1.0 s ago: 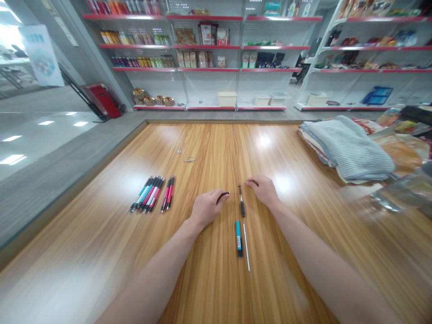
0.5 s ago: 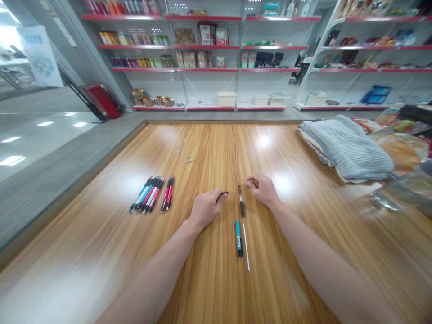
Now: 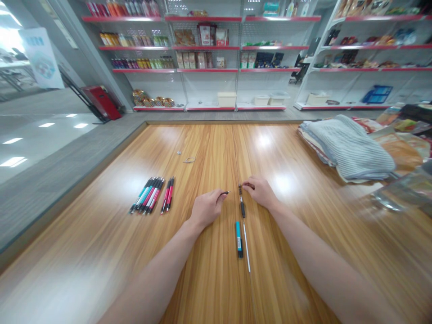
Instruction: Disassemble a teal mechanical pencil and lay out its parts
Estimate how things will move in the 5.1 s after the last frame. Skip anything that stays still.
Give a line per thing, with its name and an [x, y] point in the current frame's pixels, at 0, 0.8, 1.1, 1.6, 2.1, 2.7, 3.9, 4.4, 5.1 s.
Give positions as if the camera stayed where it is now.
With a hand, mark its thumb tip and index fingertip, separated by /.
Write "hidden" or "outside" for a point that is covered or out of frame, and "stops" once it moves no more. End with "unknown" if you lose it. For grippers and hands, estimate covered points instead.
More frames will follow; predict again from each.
black rubber grip: [221, 194] [233, 184] [233, 182] [233, 183] [233, 183] [233, 184] [234, 190] stops
small metal pencil tip: [227, 193] [239, 183] [240, 182] [239, 182] [239, 183] [239, 183] [241, 189] stops
left hand: [225, 196]/[225, 196] [238, 188]/[235, 186] [239, 187]/[235, 185] [238, 185]/[236, 185] [238, 186]/[235, 185] [238, 185]/[235, 186] [239, 192]/[236, 192] stops

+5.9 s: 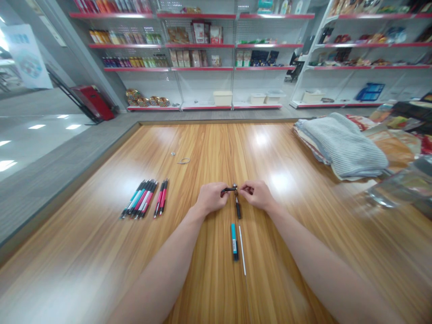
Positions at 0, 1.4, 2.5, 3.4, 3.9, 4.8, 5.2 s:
black rubber grip: [227, 190] [227, 191] [235, 187] [234, 187] [230, 193] [235, 186] [237, 185]
left hand: [229, 192]/[228, 193] [231, 194]/[235, 191] [231, 191]/[232, 193] [232, 187]/[230, 190] [226, 191]/[222, 202] [225, 184]/[223, 190] [226, 183]/[224, 188]

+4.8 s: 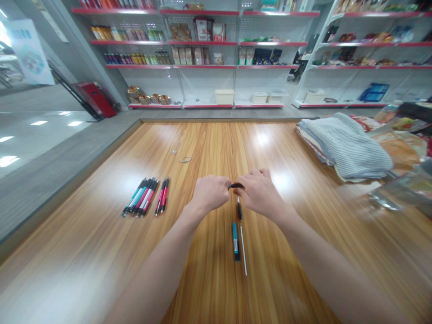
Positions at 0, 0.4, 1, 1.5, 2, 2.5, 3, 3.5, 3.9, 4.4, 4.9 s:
black rubber grip: [237, 185] [239, 184] [236, 182] [237, 183] [238, 186] [246, 182] [251, 184] [261, 206] [255, 209] [259, 214] [254, 201]
white refill tube: hidden hidden hidden hidden hidden hidden [231, 190] [230, 202] [229, 205] stops
left hand: [226, 184]/[224, 190] [227, 183]/[226, 187] [235, 186]/[230, 189] [232, 186]/[235, 187] [238, 191]/[236, 189] [233, 187]/[229, 195] [232, 192]/[221, 199] [228, 201]/[217, 206] [227, 204]/[216, 208] stops
right hand: [237, 188]/[239, 189] [236, 187]/[237, 187] [238, 181]/[236, 182] [239, 181]/[238, 188] [239, 183]/[238, 187] [242, 185]/[237, 183] [246, 189]/[241, 187] [262, 209]/[258, 206] [253, 205]/[250, 204] [260, 211]/[257, 207] [259, 207]/[263, 210]

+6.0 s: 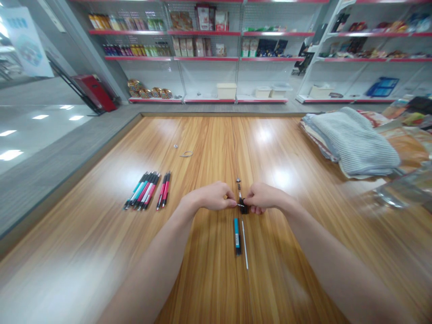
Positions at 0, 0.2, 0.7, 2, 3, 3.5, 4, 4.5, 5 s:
white refill tube: [240, 205] [240, 206] [241, 206] [234, 195] [235, 196] [235, 195] [235, 195] [236, 187] [251, 239]
left hand: [236, 205]/[234, 208] [237, 206]/[237, 209] [236, 206]/[236, 208] [232, 194]/[230, 200] [232, 195]/[228, 201] [232, 195]/[229, 201] [232, 195]/[230, 201] [235, 189]/[234, 197] [221, 223]/[223, 225]
right hand: [246, 204]/[250, 210] [246, 205]/[249, 211] [245, 205]/[249, 211] [245, 186]/[247, 188] [242, 184]/[246, 188] [242, 182]/[247, 191] [245, 183]/[248, 191] [239, 187]/[239, 190] [263, 222]/[263, 226]

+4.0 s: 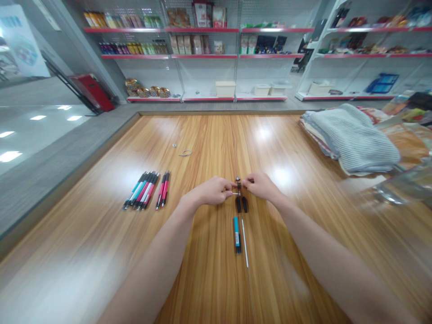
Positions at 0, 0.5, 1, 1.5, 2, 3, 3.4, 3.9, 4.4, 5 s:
white refill tube: [235, 193] [236, 186] [251, 237] [263, 244] [249, 246] stops
left hand: [232, 194]/[230, 200] [234, 188]/[233, 195] [220, 221]/[223, 224] [226, 235]/[236, 230] [232, 241]/[241, 237] [230, 240]/[238, 238] [231, 240]/[239, 238] [231, 242]/[239, 240] [225, 211]/[235, 205] [228, 211]/[239, 207]
right hand: [245, 182]/[247, 190] [239, 185]/[238, 189] [263, 220]/[263, 224] [262, 231]/[254, 237] [252, 232]/[245, 235] [251, 239]/[245, 238] [249, 240]/[247, 238] [249, 244]/[245, 242] [254, 205]/[252, 206] [248, 207]/[246, 206]

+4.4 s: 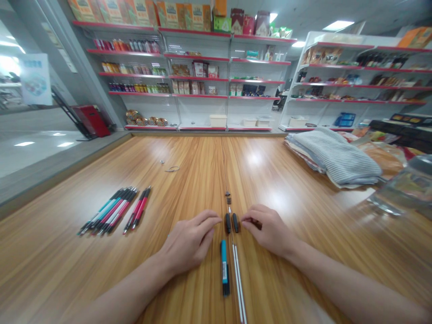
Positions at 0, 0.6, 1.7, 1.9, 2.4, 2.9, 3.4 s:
teal pencil barrel: hidden hidden [197, 213] [203, 228] [204, 259] [209, 265] [216, 272]
left hand: [212, 232]/[224, 223] [215, 232]/[229, 226] [198, 202]/[200, 193] [205, 207]/[206, 207] [214, 223]/[210, 231] [215, 230]/[213, 237] [220, 235]/[217, 243]

